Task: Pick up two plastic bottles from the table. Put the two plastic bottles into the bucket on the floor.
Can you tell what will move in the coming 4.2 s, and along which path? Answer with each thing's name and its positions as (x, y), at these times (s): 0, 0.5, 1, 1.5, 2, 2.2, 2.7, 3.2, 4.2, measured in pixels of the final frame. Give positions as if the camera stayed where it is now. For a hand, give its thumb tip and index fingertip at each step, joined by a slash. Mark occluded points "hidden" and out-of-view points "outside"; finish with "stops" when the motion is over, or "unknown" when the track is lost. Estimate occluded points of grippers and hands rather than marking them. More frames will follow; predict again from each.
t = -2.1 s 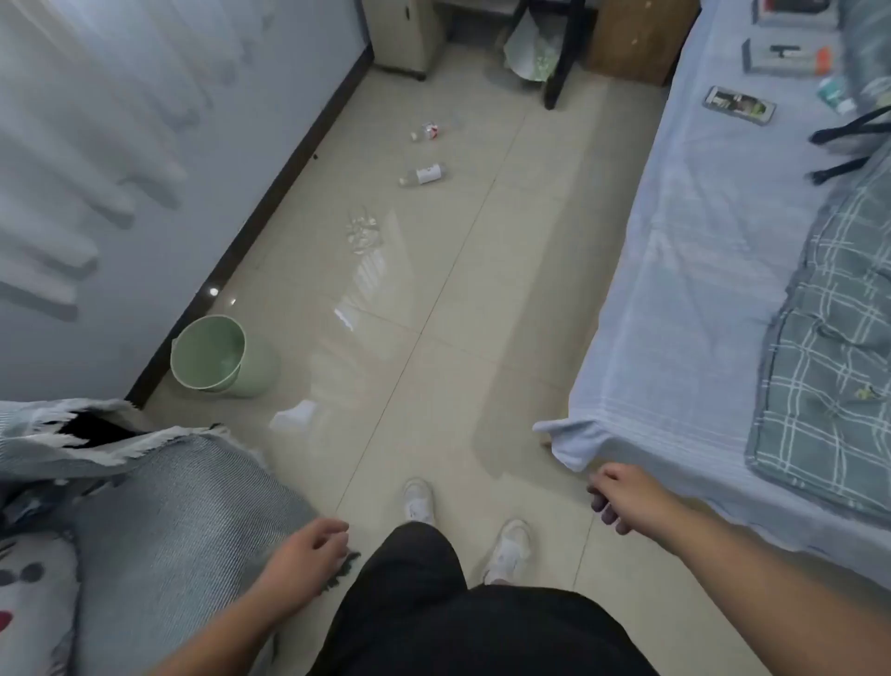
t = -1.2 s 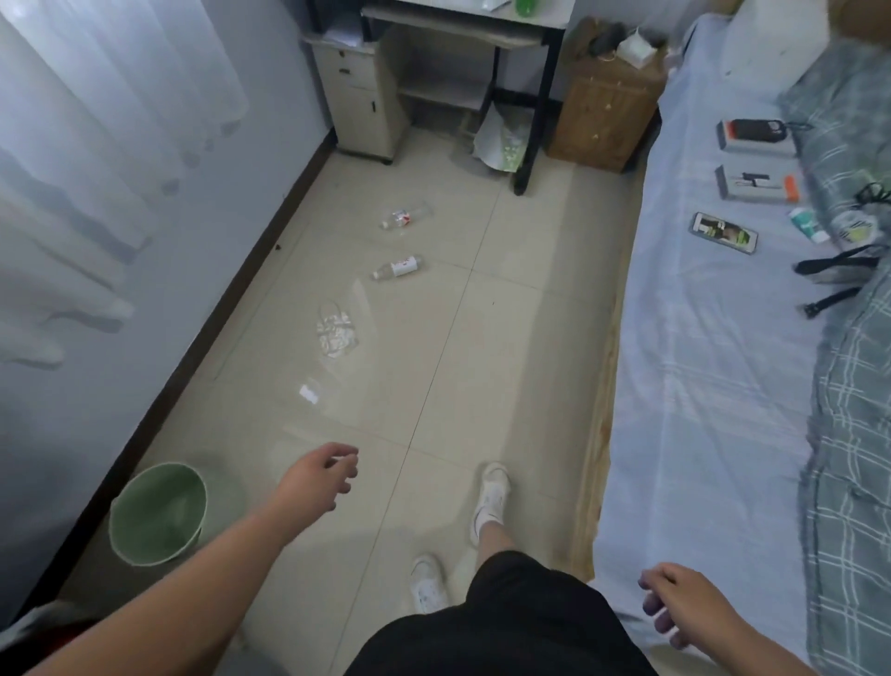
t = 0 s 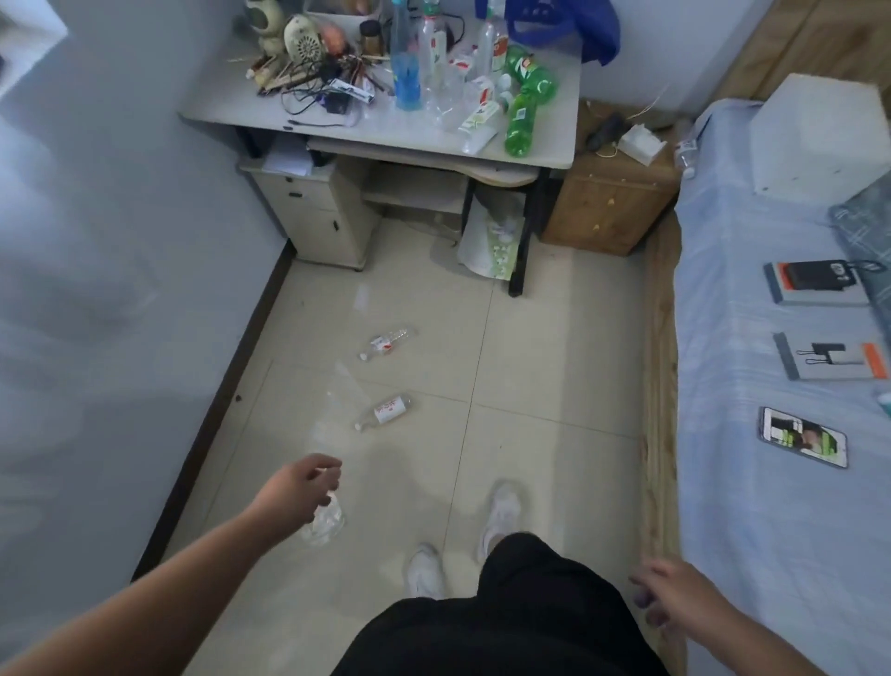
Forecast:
clear tea bottle with white label: (482, 127) (482, 127) (482, 127) (482, 127) (482, 127) (485, 120) (482, 131) (423, 156) (534, 444)
green tea bottle with barcode: (521, 121) (521, 121) (521, 121) (521, 121) (521, 121) (518, 120) (522, 119) (526, 133) (444, 261)
left hand: (334, 476)/(341, 473) (399, 352)/(406, 352) (393, 277)/(397, 276) (415, 168)/(418, 171) (492, 106)/(468, 90) (496, 123)/(470, 102) (494, 130)/(468, 119) (442, 145)/(417, 143) (545, 414)/(524, 448)
right hand: (641, 586)/(641, 599) (629, 366)/(627, 377) (567, 214)/(566, 221) (576, 204)/(574, 212) (534, 103)/(544, 115) (509, 111)/(532, 125) (506, 111)/(525, 128) (516, 136)/(524, 136) (462, 267)/(437, 256)

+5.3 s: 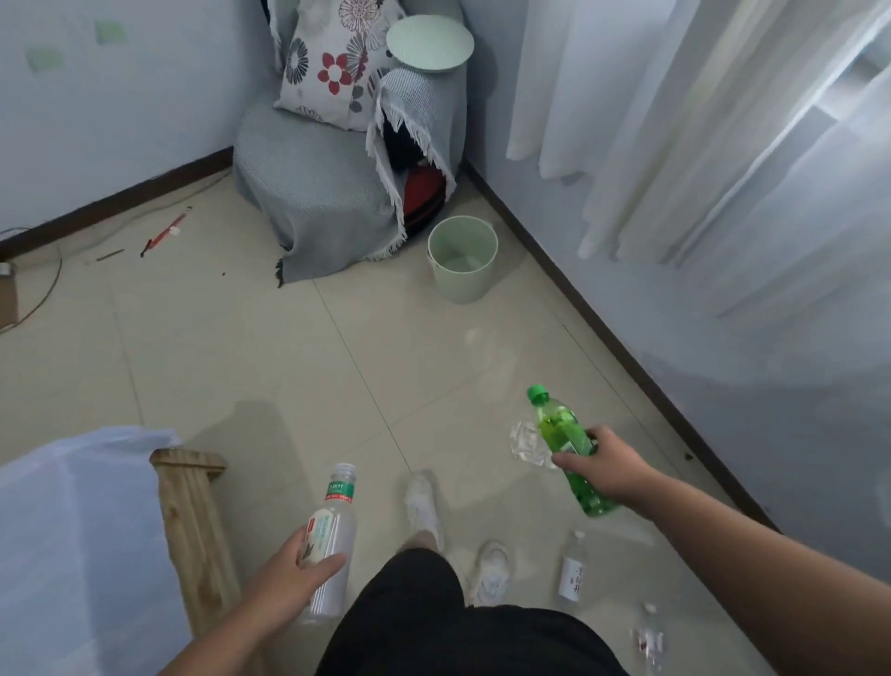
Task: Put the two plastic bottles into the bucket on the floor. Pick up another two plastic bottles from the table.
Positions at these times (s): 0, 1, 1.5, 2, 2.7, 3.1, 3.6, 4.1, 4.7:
clear tea bottle with white label: (329, 545) (385, 218) (395, 183) (441, 226) (449, 281) (449, 266) (449, 266) (449, 266) hidden
green tea bottle with barcode: (571, 452) (558, 261) (514, 183) (472, 231) (466, 282) (464, 274) (464, 274) (464, 274) hidden
left hand: (342, 556)/(325, 525) (394, 206)/(380, 209) (403, 163)/(396, 179) (449, 211)/(441, 220) (459, 263)/(453, 274) (454, 222)/(449, 237) (417, 110)/(416, 131) (465, 147)/(454, 162) (489, 327)/(479, 330)
right hand: (551, 456)/(576, 438) (542, 258)/(563, 260) (503, 171)/(519, 186) (467, 219)/(475, 225) (463, 272)/(466, 281) (474, 231)/(474, 239) (515, 187)/(508, 189) (428, 339)/(430, 328) (305, 518)/(308, 509)

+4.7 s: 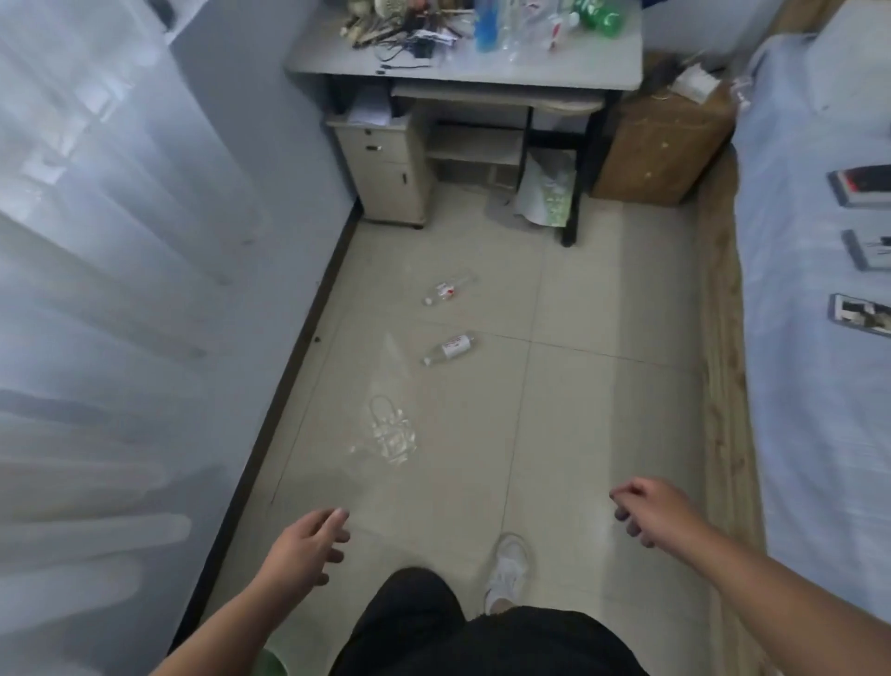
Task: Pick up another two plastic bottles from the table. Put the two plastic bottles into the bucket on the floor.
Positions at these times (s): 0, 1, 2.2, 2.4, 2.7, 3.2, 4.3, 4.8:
clear ribbed water bottle with red and white label: hidden (541, 34) (541, 34) (541, 34) (545, 33) (554, 20) (471, 241) (544, 311)
green 7up bottle: (597, 14) (597, 14) (597, 14) (597, 14) (583, 8) outside (467, 122) (438, 207)
left hand: (339, 513)/(348, 523) (489, 163)/(491, 174) (526, 3)/(526, 4) (546, 13)/(539, 4) (546, 39)/(535, 21) (560, 21)/(540, 14) (480, 230)/(470, 253) (545, 298)/(546, 324)
right hand: (620, 504)/(614, 509) (675, 305)/(670, 314) outside outside (588, 18)/(604, 9) (605, 7)/(615, 15) (480, 124)/(474, 127) (450, 203)/(443, 204)

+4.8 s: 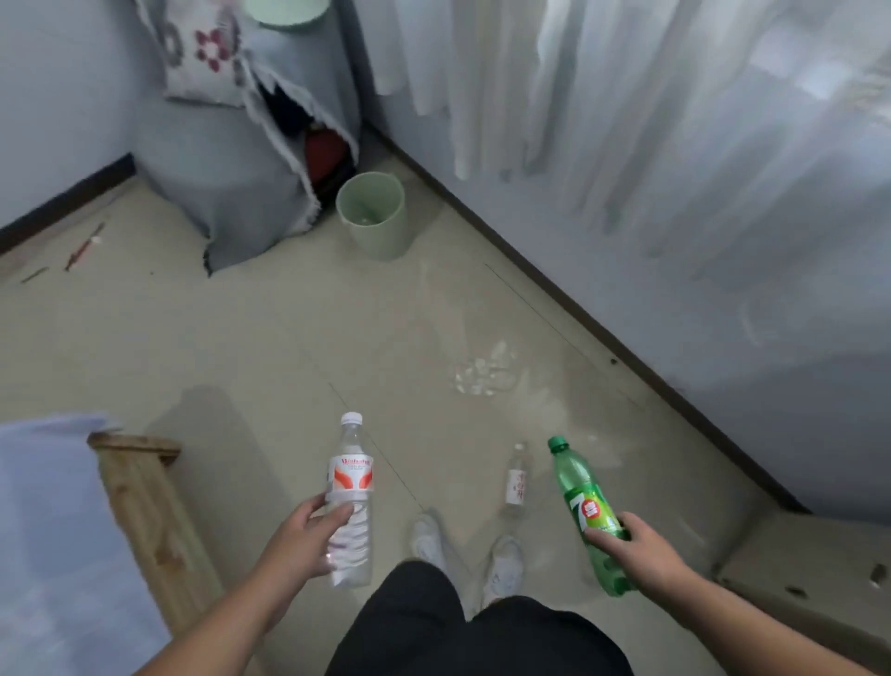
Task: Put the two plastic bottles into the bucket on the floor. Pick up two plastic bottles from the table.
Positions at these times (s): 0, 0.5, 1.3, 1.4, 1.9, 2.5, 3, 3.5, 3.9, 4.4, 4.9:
clear ribbed water bottle with red and white label: (349, 500) (253, 430) (239, 175) (233, 172) (262, 125) (347, 177) (353, 195) (359, 211) stops
green 7up bottle: (590, 516) (440, 309) (413, 170) (396, 136) (375, 131) (387, 196) (392, 216) (393, 219) stops
left hand: (354, 509)/(346, 498) (245, 424)/(254, 442) (234, 163)/(237, 178) (229, 157)/(232, 177) (259, 107)/(269, 119) (348, 174)/(352, 177) (360, 205)/(358, 208) (365, 206)/(358, 212) (329, 161)/(327, 173) (265, 71)/(270, 81) (287, 64)/(280, 78)
right hand: (583, 532)/(598, 531) (425, 316)/(440, 319) (395, 155)/(409, 164) (377, 119)/(392, 128) (361, 106)/(369, 118) (375, 184)/(387, 184) (383, 211)/(386, 213) (384, 210)/(388, 214) (378, 173)/(384, 181) (367, 110)/(360, 114) (298, 195)/(298, 193)

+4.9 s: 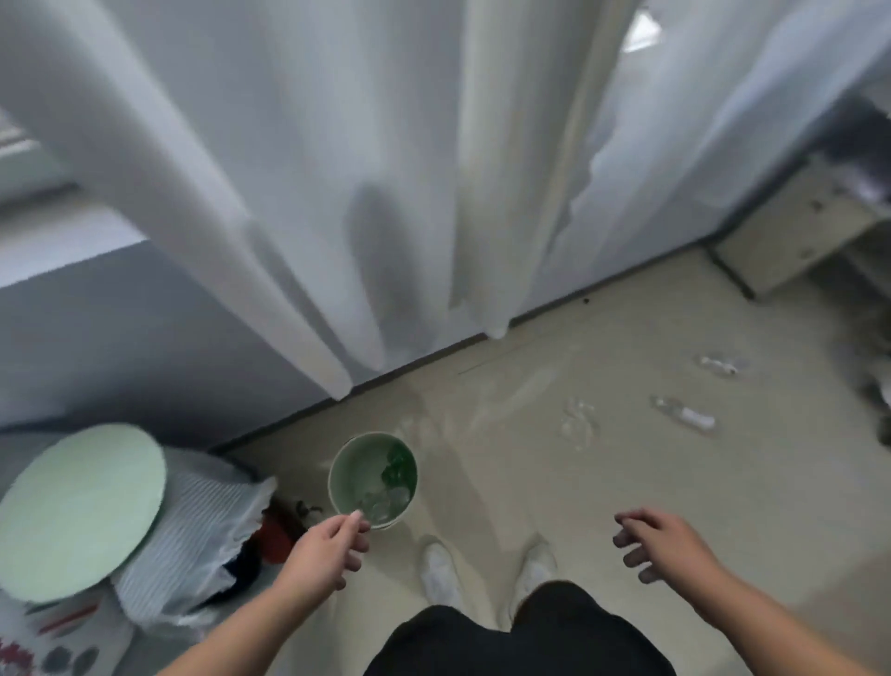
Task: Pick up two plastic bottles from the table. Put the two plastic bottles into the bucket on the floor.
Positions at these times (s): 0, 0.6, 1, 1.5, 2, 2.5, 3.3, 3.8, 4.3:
left hand: (357, 515)/(369, 534) (694, 516)/(689, 522) (776, 505)/(767, 515) outside outside outside outside outside outside
right hand: (631, 529)/(620, 531) outside outside outside outside outside outside outside outside

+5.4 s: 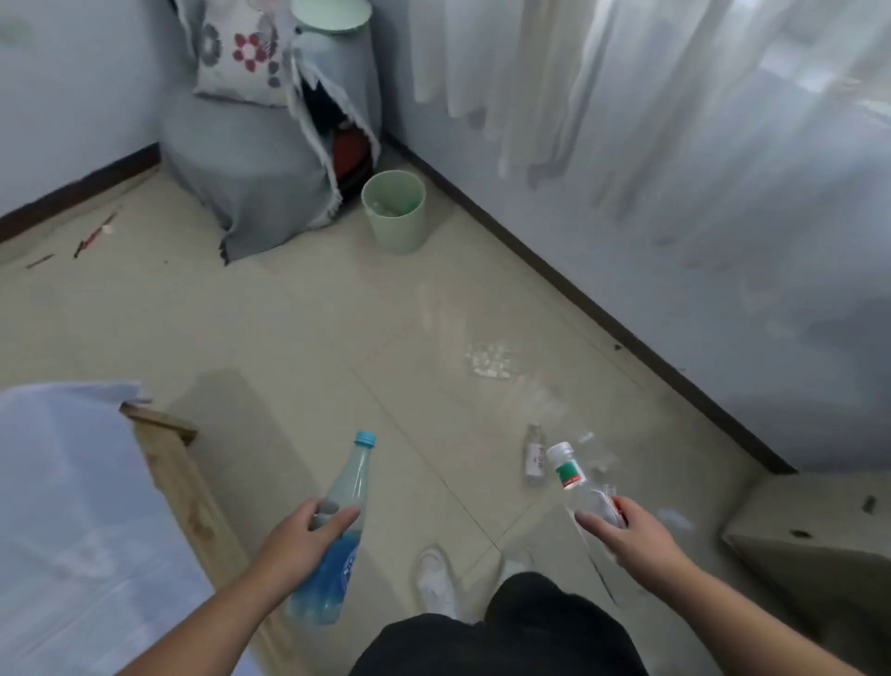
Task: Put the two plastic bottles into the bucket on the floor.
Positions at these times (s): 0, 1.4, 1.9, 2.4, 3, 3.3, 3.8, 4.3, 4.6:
blue bottle with blue cap: (334, 532) (251, 128) (278, 79) (305, 83) (378, 161) (383, 178) (388, 170) (384, 162) (384, 162)
clear tea bottle with white cap and green neck band: (596, 518) (425, 180) (400, 65) (396, 89) (403, 172) (406, 179) (407, 183) (407, 174) (407, 174)
left hand: (357, 506)/(341, 515) (263, 127)/(265, 158) (288, 88)/(293, 118) (315, 98)/(317, 118) (384, 166)/(390, 174) (394, 185)/(396, 191) (389, 191)/(390, 192) (382, 182)/(380, 188) (366, 149)/(366, 158)
right hand: (575, 517)/(590, 514) (412, 184)/(434, 199) (391, 65)/(409, 93) (397, 91)/(403, 111) (404, 172)/(413, 180) (404, 187)/(408, 187) (410, 196)/(411, 194) (414, 188)/(415, 187) (412, 158)/(414, 165)

